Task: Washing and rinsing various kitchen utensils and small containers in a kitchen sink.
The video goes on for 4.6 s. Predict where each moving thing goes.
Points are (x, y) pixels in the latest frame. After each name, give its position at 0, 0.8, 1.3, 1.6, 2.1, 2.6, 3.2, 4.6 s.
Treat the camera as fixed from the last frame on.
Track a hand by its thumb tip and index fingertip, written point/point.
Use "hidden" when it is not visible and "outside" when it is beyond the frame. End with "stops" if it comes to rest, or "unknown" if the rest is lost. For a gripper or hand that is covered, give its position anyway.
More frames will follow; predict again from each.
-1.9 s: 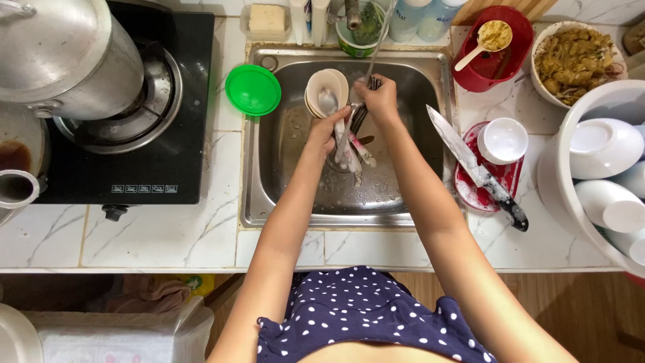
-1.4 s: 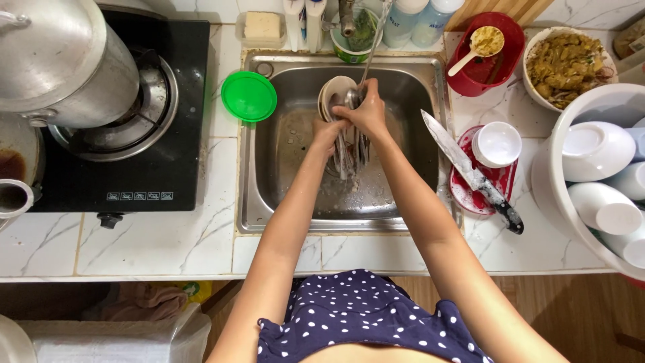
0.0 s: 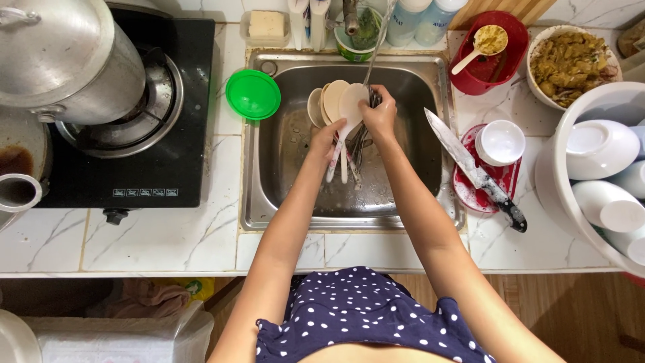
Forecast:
bunch of beige plastic rice spoons: (332, 111) (338, 112) (336, 104) (333, 106) (328, 113) (328, 114) (316, 120) (324, 123)
white plastic rice spoon: (350, 113) (356, 120) (354, 103) (351, 107) (346, 118) (364, 100) (357, 86) (359, 89)
bunch of metal spoons and forks: (364, 131) (369, 130) (375, 75) (367, 83) (355, 95) (351, 111) (344, 131) (363, 136)
left hand: (343, 120)/(336, 112) (349, 118)/(338, 112) (357, 102)/(361, 102) (354, 108)/(356, 104) (349, 116)/(351, 114) (344, 113)/(349, 110) (330, 124)/(329, 126) (334, 127)/(335, 127)
right hand: (361, 100)/(369, 89) (368, 107)/(368, 83) (357, 64)/(359, 68) (364, 58)/(361, 60) (353, 64)/(345, 65) (362, 86)/(362, 86) (359, 74)/(345, 84) (357, 77)/(362, 66)

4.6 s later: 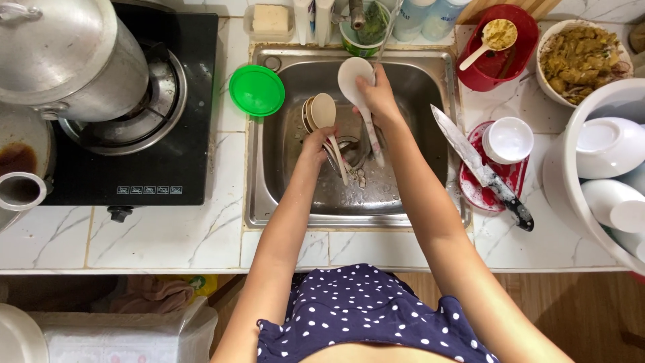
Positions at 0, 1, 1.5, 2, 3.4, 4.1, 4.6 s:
bunch of beige plastic rice spoons: (324, 122) (338, 122) (348, 116) (367, 102) (458, 136) (518, 157) (493, 139)
white plastic rice spoon: (359, 89) (359, 68) (363, 66) (388, 78) outside (599, 160) (612, 149)
bunch of metal spoons and forks: (363, 136) (362, 94) (368, 111) (401, 77) (602, 171) (644, 176) (631, 164)
left hand: (334, 127)/(335, 126) (341, 127)/(344, 126) (358, 121)/(358, 122) (376, 100)/(379, 104) (464, 149)/(451, 137) (523, 175)/(518, 158) (495, 153)/(494, 145)
right hand: (356, 76)/(362, 65) (356, 57)/(364, 40) (360, 59)/(368, 47) (387, 70)/(399, 59) outside (627, 163)/outside (604, 160)/outside

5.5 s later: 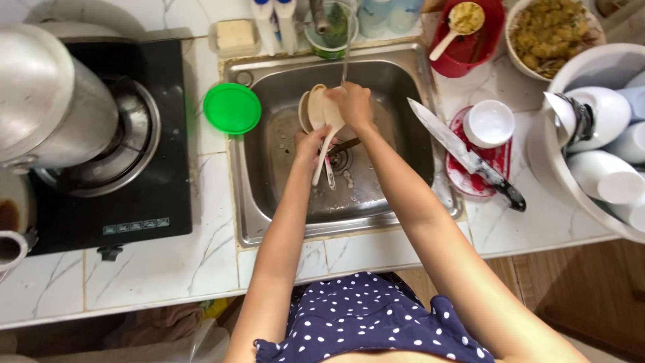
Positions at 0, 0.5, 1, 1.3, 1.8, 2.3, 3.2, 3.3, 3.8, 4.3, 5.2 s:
bunch of beige plastic rice spoons: (322, 117) (307, 114) (323, 110) (323, 113) (319, 114) (315, 115) (319, 106) (323, 103) (329, 105) (314, 106) (328, 113)
left hand: (328, 125)/(328, 126) (319, 118)/(319, 122) (323, 119)/(332, 118) (332, 130)/(333, 120) (319, 121)/(321, 115) (326, 130)/(319, 119) (320, 115)/(316, 103) (325, 113)/(320, 100) (331, 125)/(321, 106) (315, 125)/(309, 112) (334, 116)/(324, 115)
right hand: (328, 93)/(333, 90) (314, 98)/(313, 76) (335, 86)/(338, 86) (327, 96)/(334, 65) (329, 88)/(328, 77) (325, 92)/(330, 90) (323, 99)/(326, 97) (326, 92)/(329, 97) (325, 89)/(339, 83) (340, 77)/(334, 85) (339, 91)/(338, 86)

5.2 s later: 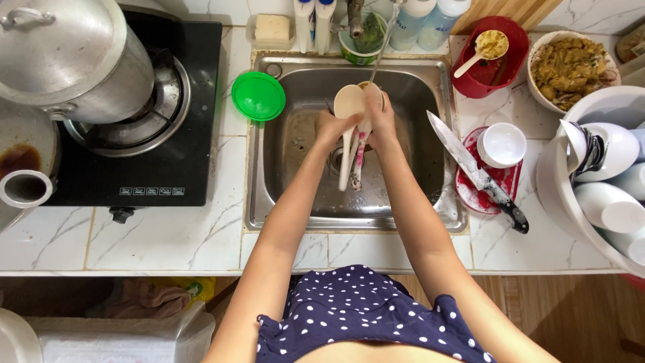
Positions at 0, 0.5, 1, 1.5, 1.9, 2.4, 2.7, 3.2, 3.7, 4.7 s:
bunch of beige plastic rice spoons: (354, 113) (364, 107) (361, 111) (373, 108) (373, 111) (367, 113) (367, 110) (366, 107) (352, 107) (367, 96)
left hand: (359, 117)/(349, 115) (355, 84)/(348, 93) (355, 89)/(348, 92) (350, 99)/(353, 90) (363, 86)/(361, 102) (361, 79)/(360, 87) (366, 87)/(339, 64) (372, 103)/(340, 72) (371, 123)/(370, 122) (374, 123)/(373, 112)
right hand: (369, 93)/(368, 88) (360, 103)/(367, 89) (378, 86)/(367, 96) (375, 103)/(391, 73) (385, 94)/(387, 78) (376, 85)/(373, 77) (366, 87)/(366, 75) (355, 90)/(361, 76) (357, 85)/(346, 78) (357, 98)/(362, 85)

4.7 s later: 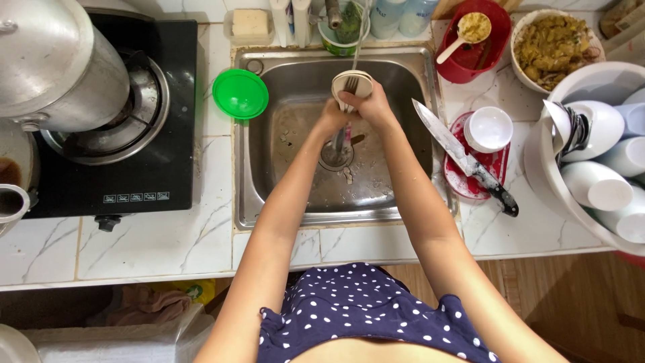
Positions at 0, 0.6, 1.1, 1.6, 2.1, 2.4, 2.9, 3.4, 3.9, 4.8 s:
bunch of beige plastic rice spoons: (351, 93) (357, 78) (362, 72) (359, 120) (378, 138) (420, 155) (551, 154) outside outside (611, 169)
left hand: (359, 120)/(358, 108) (326, 57)/(315, 32) (325, 56)/(329, 40) (334, 133)/(349, 142) (364, 137)/(373, 144) (408, 190)/(407, 159) (529, 178)/(535, 162) outside (629, 224)/outside outside
right hand: (340, 95)/(344, 82) (349, 76)/(362, 64) (353, 70)/(368, 55) (348, 117)/(361, 105) (374, 139)/(385, 128) (422, 156)/(431, 147) (546, 173)/(560, 162) outside outside (604, 201)/outside

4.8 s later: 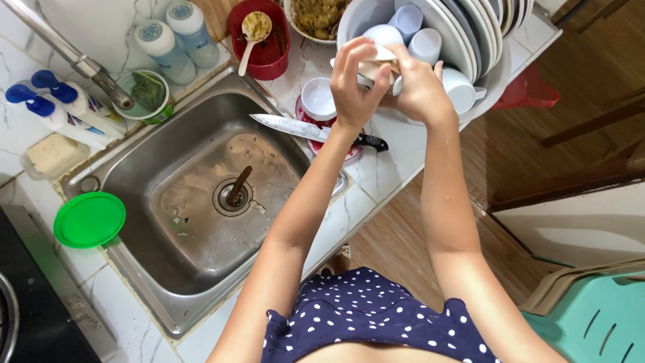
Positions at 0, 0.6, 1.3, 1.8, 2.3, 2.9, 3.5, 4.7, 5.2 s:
large kitchen knife with black handle: (319, 132) (319, 132) (319, 132) (316, 122) (253, 131) (189, 173) (162, 164) (178, 170) (188, 168)
bunch of beige plastic rice spoons: (379, 69) (377, 68) (370, 53) stops
left hand: (386, 63)/(372, 48) (383, 79)/(375, 43) (308, 72)/(304, 57) (244, 131)/(245, 129) (251, 133)/(258, 128) (175, 174)/(175, 167) (174, 162)/(168, 157) (173, 181)/(169, 178) (184, 178)/(180, 175)
right hand: (374, 101)/(384, 46) (384, 90)/(404, 41) (375, 112)/(383, 87) (328, 139)/(324, 116) (264, 148)/(259, 133) (117, 116)/(97, 86) (108, 132)/(134, 147) (119, 152)/(139, 160) (123, 140)/(140, 141)

